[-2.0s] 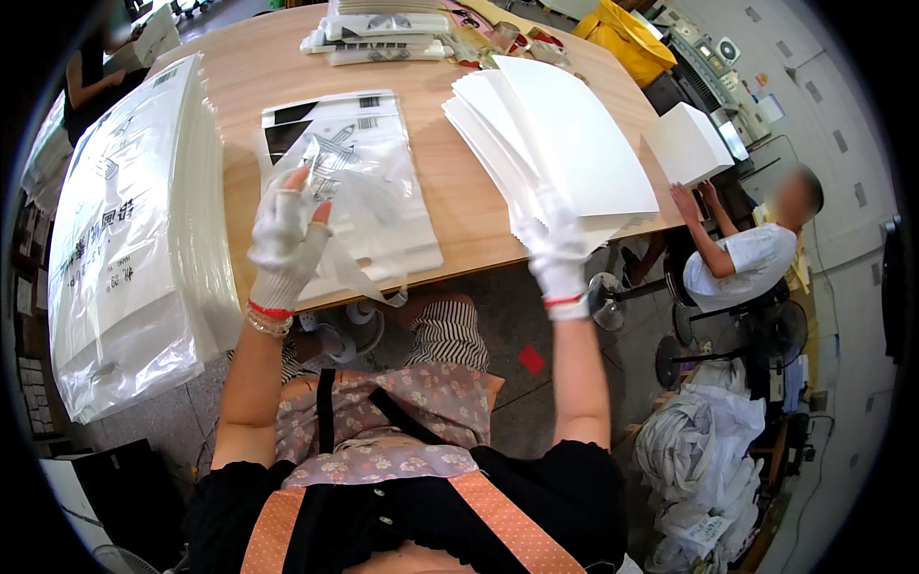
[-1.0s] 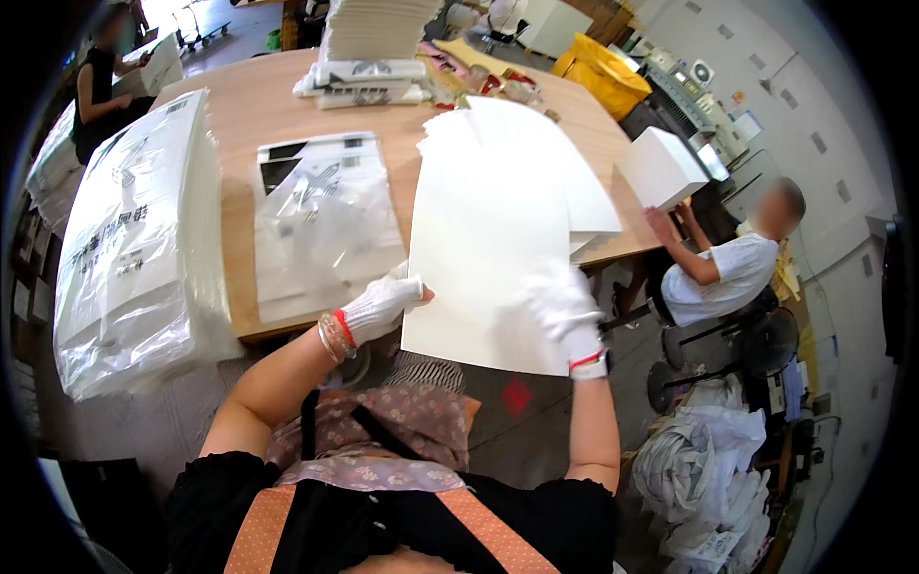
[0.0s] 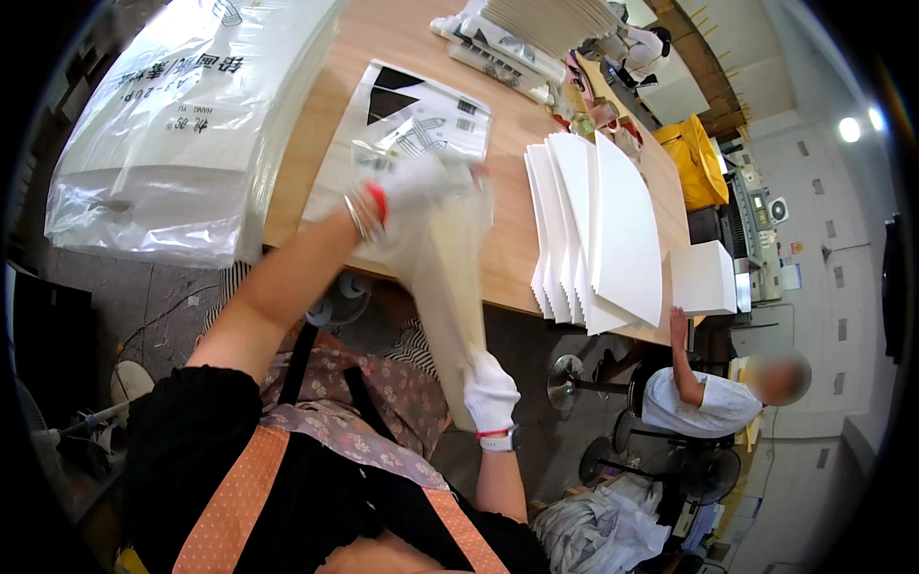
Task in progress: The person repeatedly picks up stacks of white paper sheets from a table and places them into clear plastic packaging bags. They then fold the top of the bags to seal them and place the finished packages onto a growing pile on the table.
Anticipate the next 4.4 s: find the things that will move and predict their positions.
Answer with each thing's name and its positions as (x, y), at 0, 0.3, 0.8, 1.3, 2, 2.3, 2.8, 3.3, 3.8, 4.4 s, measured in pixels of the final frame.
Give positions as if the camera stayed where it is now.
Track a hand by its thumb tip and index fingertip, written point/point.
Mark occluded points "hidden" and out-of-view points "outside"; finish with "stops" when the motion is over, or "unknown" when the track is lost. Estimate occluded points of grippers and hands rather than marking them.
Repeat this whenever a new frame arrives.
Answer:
clear printed plastic bag: (424, 179) (448, 196) (412, 184) (378, 303) (411, 237) (223, 43) (191, 84) stops
stack of white paper sheets: (449, 294) (438, 240) (409, 234) (378, 312) (414, 238) (237, 25) (194, 73) stops
clear printed plastic bag: hidden (402, 161) (402, 161) (402, 161) (402, 161) (402, 161) (402, 161) (409, 169) (420, 163) (442, 191)
left hand: (482, 203)/(493, 192) (472, 280)/(478, 267) (365, 230)/(369, 209) (278, 383)/(283, 354) (354, 326)/(357, 331) (53, 184)/(49, 188) (318, 296)/(321, 283) (390, 227)/(379, 227) (430, 156)/(438, 152) (412, 180)/(430, 147)
right hand: (473, 367)/(476, 354) (472, 277)/(492, 276) (492, 239)/(494, 244) (441, 419)/(424, 400) (424, 341)/(413, 332) (325, 203)/(298, 195) (361, 310)/(353, 306) (411, 260)/(400, 256) (399, 202)/(411, 187) (600, 286)/(640, 275)

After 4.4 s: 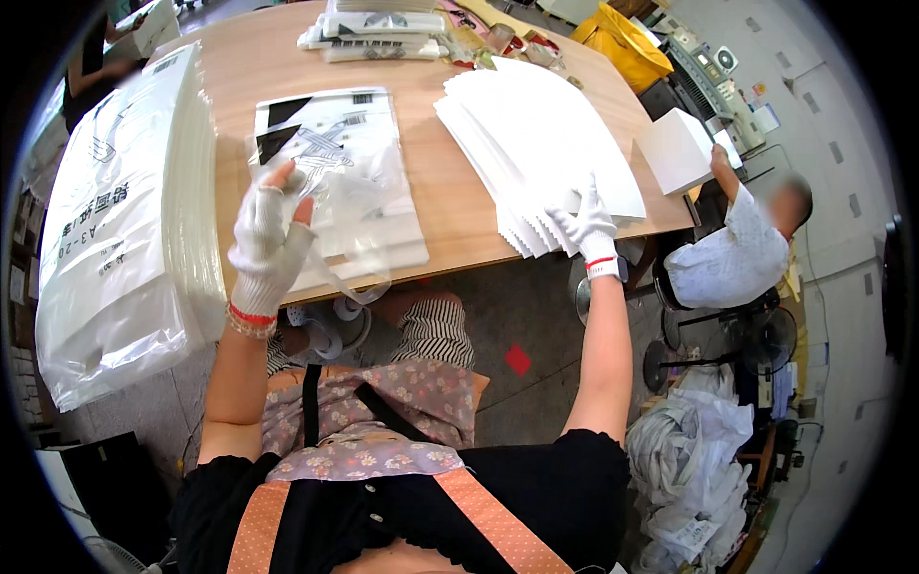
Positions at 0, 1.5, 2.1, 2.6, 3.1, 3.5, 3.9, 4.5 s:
clear printed plastic bag: (337, 194) (305, 175) (333, 202) (346, 310) (321, 236) (74, 228) (100, 218) (100, 218)
stack of white paper sheets: (567, 141) (416, 275) (355, 289) (349, 308) (327, 232) (71, 211) (97, 209) (97, 209)
clear printed plastic bag: hidden hidden (254, 220) (254, 220) (254, 220) (254, 220) (254, 220) (313, 184)
left hand: (301, 201)/(294, 166) (399, 190)/(403, 172) (274, 263)/(269, 251) (303, 421)/(302, 408) (290, 359)/(288, 361) unknown
right hand: (558, 201)/(594, 171) (453, 324)/(455, 310) (423, 246)/(440, 225) (438, 393)/(437, 363) (402, 315)/(390, 305) (184, 294)/(183, 304) (313, 348)/(307, 345) (349, 233)/(342, 237)

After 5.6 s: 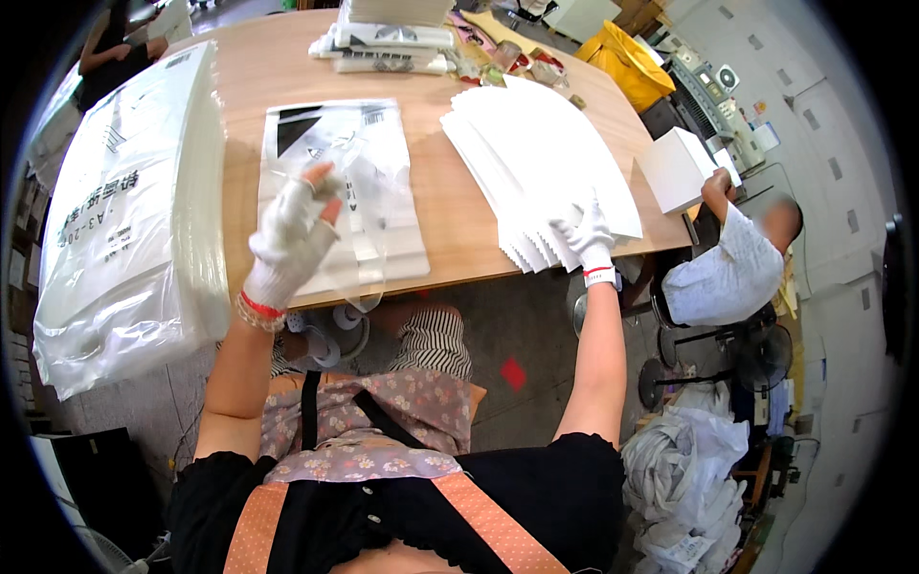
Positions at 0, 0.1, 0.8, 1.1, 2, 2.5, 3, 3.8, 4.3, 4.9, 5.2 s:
clear printed plastic bag: (342, 194) (338, 199) (326, 204) (322, 201) (352, 185) (350, 301) (356, 268) (372, 294) (362, 275) (104, 205) (109, 206)
stack of white paper sheets: (572, 158) (572, 158) (506, 248) (503, 242) (363, 257) (355, 325) (355, 256) (373, 284) (364, 262) (105, 190) (108, 195)
left hand: (331, 207)/(329, 169) (354, 229)/(360, 197) (442, 314)/(440, 278) (386, 222)/(373, 183) (361, 259)/(376, 241) (294, 403)/(285, 384) (289, 391)/(291, 384) (283, 255)/(294, 267) (294, 346)/(304, 319) (40, 341)/(37, 326) (241, 353)/(239, 343)
right hand: (554, 211)/(589, 183) (563, 199)/(592, 176) (552, 301)/(524, 286) (479, 302)/(489, 287) (432, 235)/(448, 226) (431, 383)/(438, 347) (452, 365)/(451, 344) (440, 344)/(435, 333) (427, 338)/(421, 325) (178, 285)/(176, 290) (329, 353)/(323, 352)

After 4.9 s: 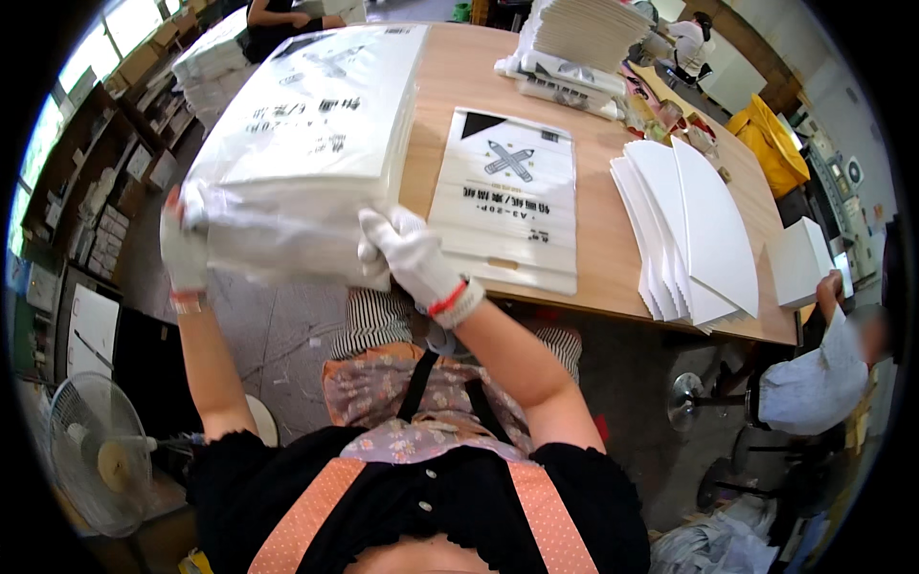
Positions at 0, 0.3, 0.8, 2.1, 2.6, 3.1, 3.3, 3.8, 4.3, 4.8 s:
stack of white paper sheets: (715, 227) (715, 227) (715, 227) (720, 225) (721, 233) (720, 232) (717, 230) (719, 231) (646, 304) (650, 282)
left hand: (181, 205)/(182, 192) (382, 305)/(384, 297) (506, 253)/(493, 256) (537, 218)/(545, 196) (607, 339)/(610, 335) (560, 325)/(563, 323) (548, 321)/(550, 321) (529, 321)/(531, 320) (591, 326)/(597, 297) (546, 204)/(536, 173)
right hand: (377, 213)/(366, 219) (474, 332)/(465, 330) (520, 310)/(512, 309) (708, 261)/(726, 251) (730, 251)/(732, 247) (691, 268)/(693, 264) (686, 274)/(695, 267) (696, 273)/(707, 258) (681, 357)/(660, 357) (615, 337)/(624, 325)

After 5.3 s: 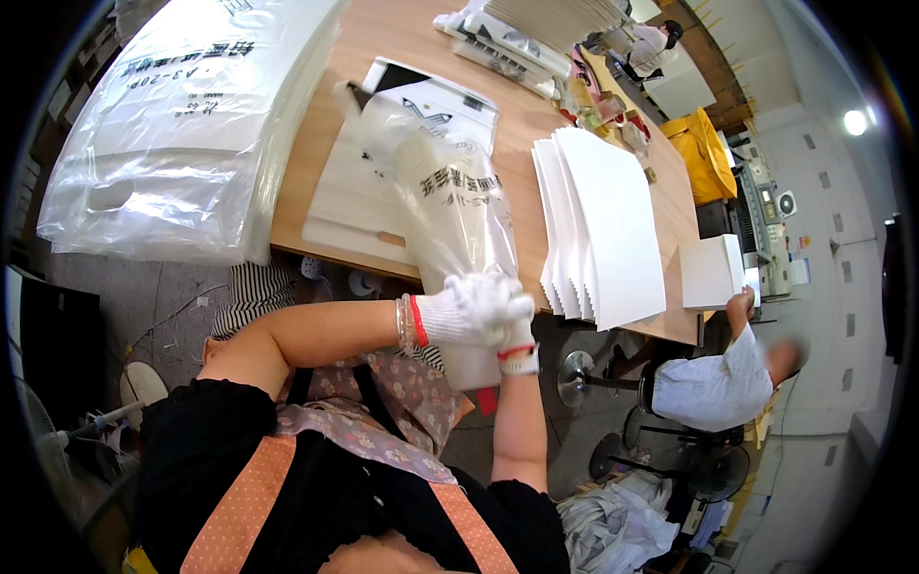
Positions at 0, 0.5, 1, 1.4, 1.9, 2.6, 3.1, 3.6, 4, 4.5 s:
clear printed plastic bag: (448, 194) (412, 195) (378, 318) (393, 254) (221, 52) (184, 77) stops
stack of white paper sheets: (462, 258) (395, 270) (379, 319) (397, 244) (237, 33) (188, 67) stops
clear printed plastic bag: (366, 187) (366, 187) (366, 187) (366, 187) (366, 187) (404, 169) (412, 164) (435, 160) (445, 178) (449, 196)
left hand: (506, 326)/(522, 307) (333, 225)/(338, 209) (287, 401)/(291, 375) (307, 328)/(309, 327) unknown
right hand: (472, 299)/(488, 287) (473, 263)/(488, 248) (401, 425)/(410, 399) (462, 367)/(463, 352) (341, 178)/(320, 171) (391, 341)/(387, 330) (410, 213)/(400, 217) (397, 210)/(411, 192) (574, 312)/(622, 298) (637, 305)/(647, 295)

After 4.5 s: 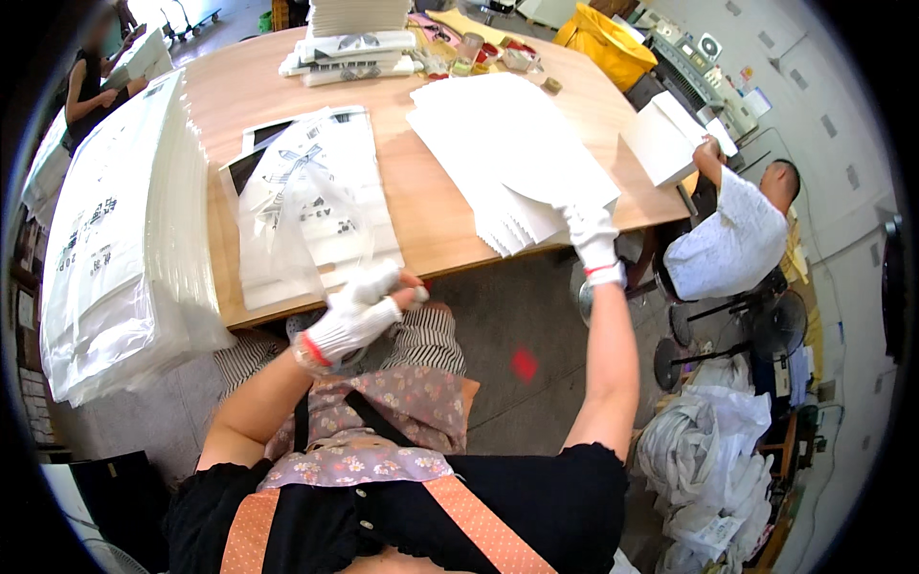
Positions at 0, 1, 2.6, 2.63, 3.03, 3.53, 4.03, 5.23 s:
clear printed plastic bag: (309, 212) (277, 210) (330, 291) (327, 289) (210, 252) (100, 246) stops
stack of white paper sheets: (524, 146) (452, 223) (331, 277) (327, 274) (218, 230) (98, 235) stops
clear printed plastic bag: hidden hidden (287, 168) (287, 168) (287, 168) (287, 168) (296, 205) (304, 203)
left hand: (411, 292)/(418, 282) (296, 183)/(299, 160) (274, 410)/(272, 406) (276, 406)/(275, 401) (138, 407)/(155, 399) (121, 410)/(124, 403) (311, 264)/(309, 255) (314, 247)/(312, 247)
right hand: (575, 205)/(581, 191) (447, 322)/(449, 307) (439, 391)/(436, 364) (442, 394)/(438, 367) (320, 298)/(304, 285) (228, 358)/(222, 357) (369, 351)/(362, 347) (342, 364)/(337, 363)

